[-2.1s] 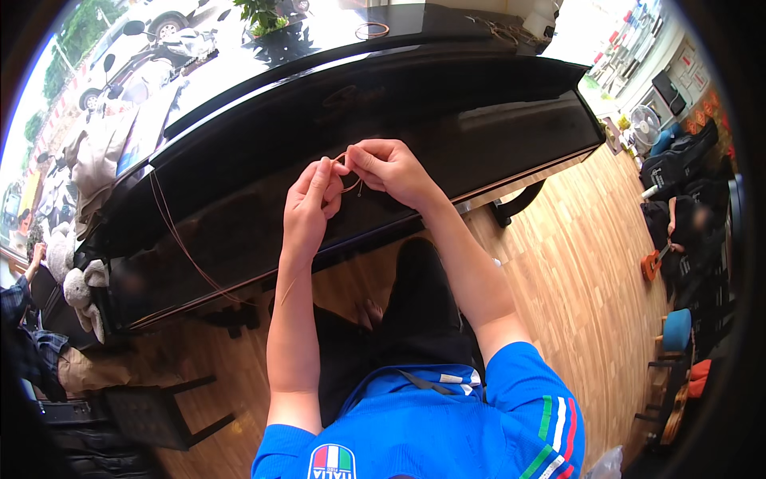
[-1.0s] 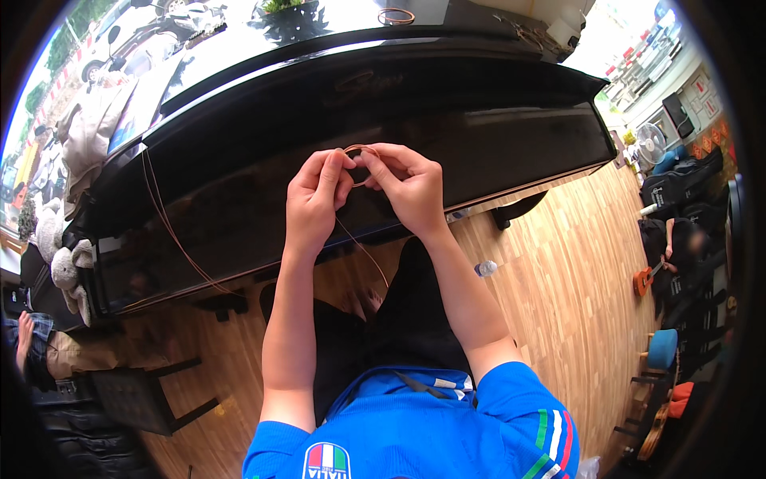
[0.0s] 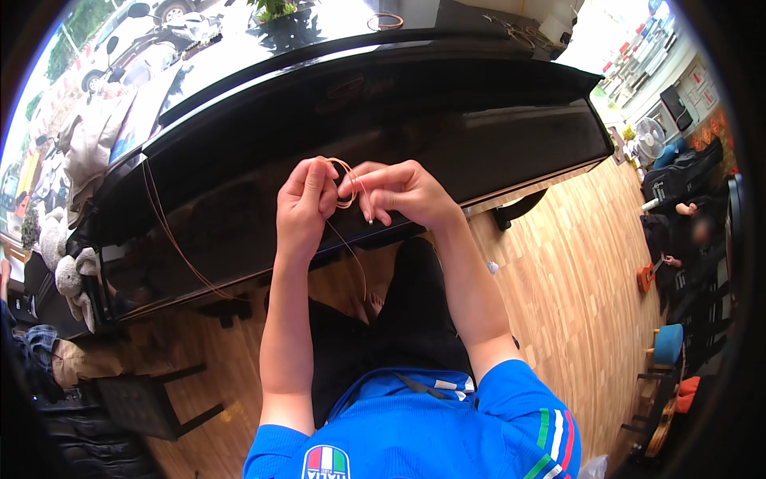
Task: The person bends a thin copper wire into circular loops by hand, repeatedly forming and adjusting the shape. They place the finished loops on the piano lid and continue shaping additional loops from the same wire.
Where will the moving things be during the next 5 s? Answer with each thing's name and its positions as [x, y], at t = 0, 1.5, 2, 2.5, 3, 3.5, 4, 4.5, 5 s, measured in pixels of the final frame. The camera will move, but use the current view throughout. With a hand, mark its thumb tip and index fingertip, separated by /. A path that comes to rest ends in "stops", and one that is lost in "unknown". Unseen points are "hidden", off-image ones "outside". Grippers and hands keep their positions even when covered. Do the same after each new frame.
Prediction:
thin copper wire: [339, 183] [345, 185] [341, 180] [368, 150] [369, 141] [360, 150] [339, 161] [352, 166] [380, 148]
left hand: [314, 163]/[333, 174] [323, 164]/[344, 171] [315, 161]/[337, 166] [340, 168]/[357, 166] [328, 160]/[339, 154] [316, 156]/[333, 153] [288, 166]/[305, 153] [347, 180]/[348, 163] [323, 155]/[326, 154]
right hand: [369, 196]/[350, 186] [369, 207]/[355, 197] [362, 207]/[352, 197] [396, 145]/[383, 151] [400, 139]/[389, 152] [387, 149]/[377, 161] [360, 156]/[358, 168] [370, 155]/[364, 168] [402, 145]/[392, 156]

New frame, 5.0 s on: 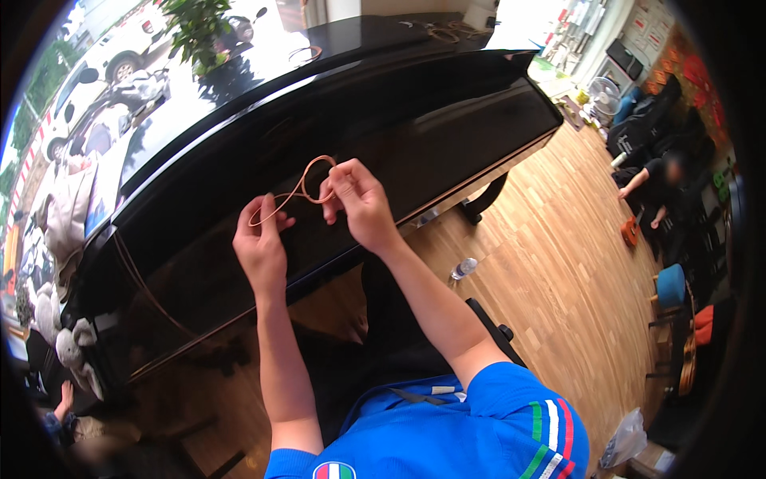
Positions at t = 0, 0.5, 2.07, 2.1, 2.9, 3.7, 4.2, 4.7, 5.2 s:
thin copper wire: [318, 180] [319, 201] [273, 199] [270, 198] [292, 203] [304, 212] [305, 204] [319, 212] [315, 214]
left hand: [268, 198]/[273, 195] [315, 223]/[322, 215] [248, 203]/[272, 197] [245, 203]/[269, 196] [270, 203]/[284, 193] [287, 203]/[288, 198] [294, 204]/[298, 192] [304, 206]/[294, 185] [299, 206]/[303, 203]
right hand: [336, 172]/[330, 185] [318, 186]/[318, 194] [328, 185]/[312, 174] [332, 185]/[316, 170] [320, 168]/[312, 164] [304, 187]/[297, 172] [328, 154]/[326, 150] [327, 194]/[323, 196] [317, 206]/[311, 205]

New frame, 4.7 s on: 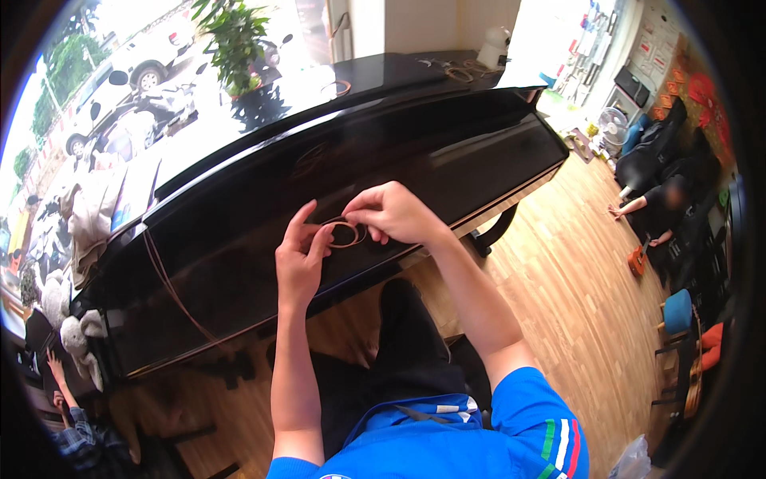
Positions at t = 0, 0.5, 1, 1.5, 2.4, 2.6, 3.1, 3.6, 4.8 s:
thin copper wire: [341, 234] [344, 235] [341, 231] [333, 225] [329, 221] [337, 217] [327, 219] [324, 217] [331, 226]
left hand: [328, 227]/[319, 208] [322, 227]/[326, 225] [315, 228]/[312, 215] [296, 224]/[294, 217] [299, 229]/[292, 218] [315, 228]/[310, 214] [313, 233]/[309, 215] [307, 224]/[308, 218] [318, 228]/[319, 204]
right hand: [349, 217]/[345, 220] [340, 228]/[334, 227] [323, 219]/[317, 216] [320, 211]/[315, 210] [328, 206]/[318, 213] [347, 200]/[335, 202] [342, 199]/[336, 208] stops

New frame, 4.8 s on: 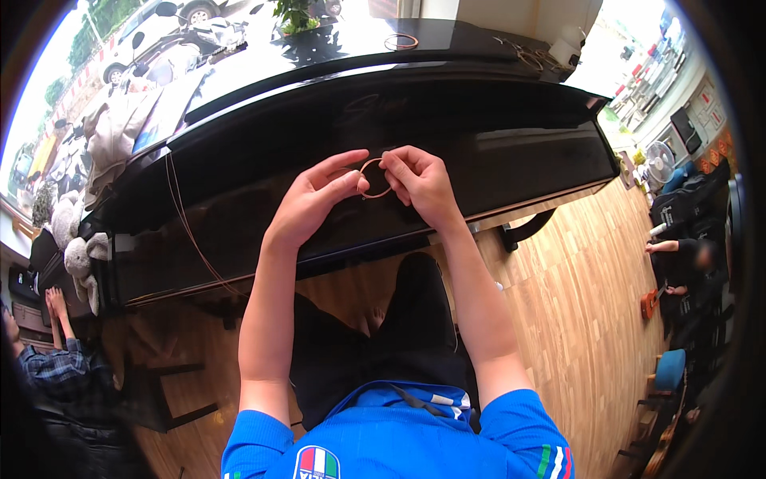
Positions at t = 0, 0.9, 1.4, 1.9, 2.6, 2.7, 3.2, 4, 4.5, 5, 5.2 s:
thin copper wire: [376, 178] [346, 37] [361, 40] stops
left hand: [359, 178]/[364, 154] [330, 30]/[323, 42] [225, 48]/[214, 49] [185, 108]/[173, 124] [186, 121]/[178, 128] [184, 123]/[179, 127] [180, 126]/[176, 131] [176, 134]/[174, 142] stops
right hand: [389, 156]/[384, 167] [391, 149]/[379, 149] [399, 151]/[385, 150] [382, 161]/[378, 158] [304, 156]/[300, 148] [285, 163]/[283, 156] [277, 183]/[277, 174] unknown

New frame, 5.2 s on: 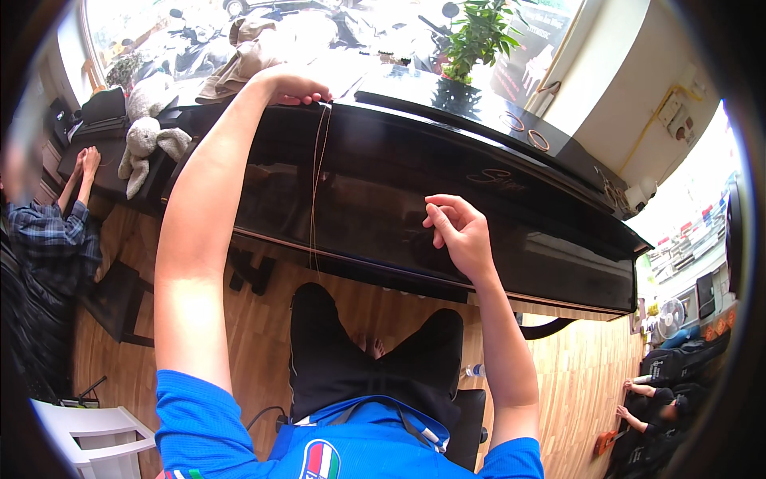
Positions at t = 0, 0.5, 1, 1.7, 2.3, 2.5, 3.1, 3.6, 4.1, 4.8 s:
thin copper wire: [315, 180] [301, 168] [317, 157] [306, 135] [289, 137] [366, 200] [382, 285] [451, 264] [486, 245] [471, 265]
left hand: [329, 94]/[324, 99] [347, 64]/[354, 72] [354, 71]/[355, 79] [335, 81]/[338, 92] [333, 94]/[340, 105] [326, 222]/[332, 223] [252, 337]/[256, 332] [461, 286]/[468, 241] [463, 254]/[465, 258] [458, 254]/[458, 261]
right hand: [431, 209]/[427, 203] [409, 108]/[393, 116] [368, 36]/[361, 45] [391, 30]/[389, 27] [471, 69]/[485, 75] [508, 135]/[518, 139] [512, 255]/[512, 276] [477, 269]/[476, 283] [558, 250]/[553, 238] [486, 277]/[472, 287]

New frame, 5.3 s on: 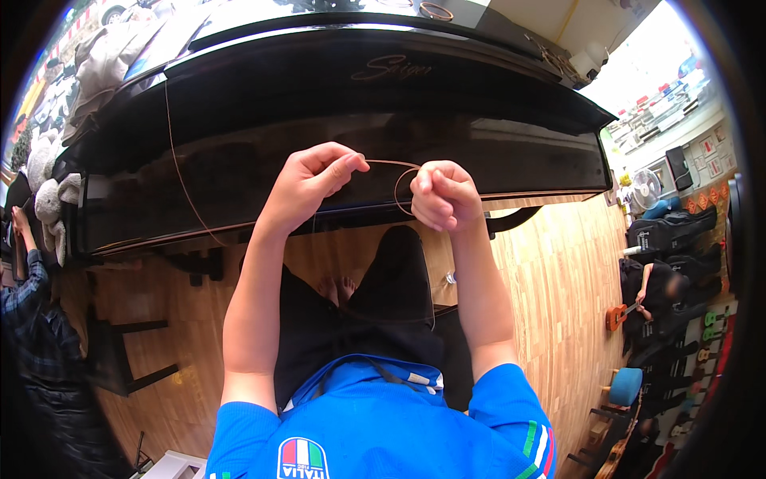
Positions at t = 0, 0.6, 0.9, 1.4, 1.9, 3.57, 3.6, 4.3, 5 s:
thin copper wire: [407, 182] [406, 151] [386, 174] [411, 191] [391, 170] [374, 163] [372, 162] [364, 156] [364, 152]
left hand: [355, 156]/[364, 168] [378, 176]/[383, 180] [375, 178]/[377, 185] [364, 165]/[367, 176] [364, 159]/[379, 168] [349, 145]/[356, 161] [346, 142]/[354, 158] [341, 138]/[357, 153] [336, 130]/[344, 150]
right hand: [439, 170]/[426, 190] [418, 113]/[408, 105] [395, 179]/[388, 193] [431, 172]/[417, 195] [421, 151]/[404, 166] [393, 142]/[381, 167] [394, 139]/[379, 163] [390, 127]/[367, 145] [403, 123]/[357, 145]

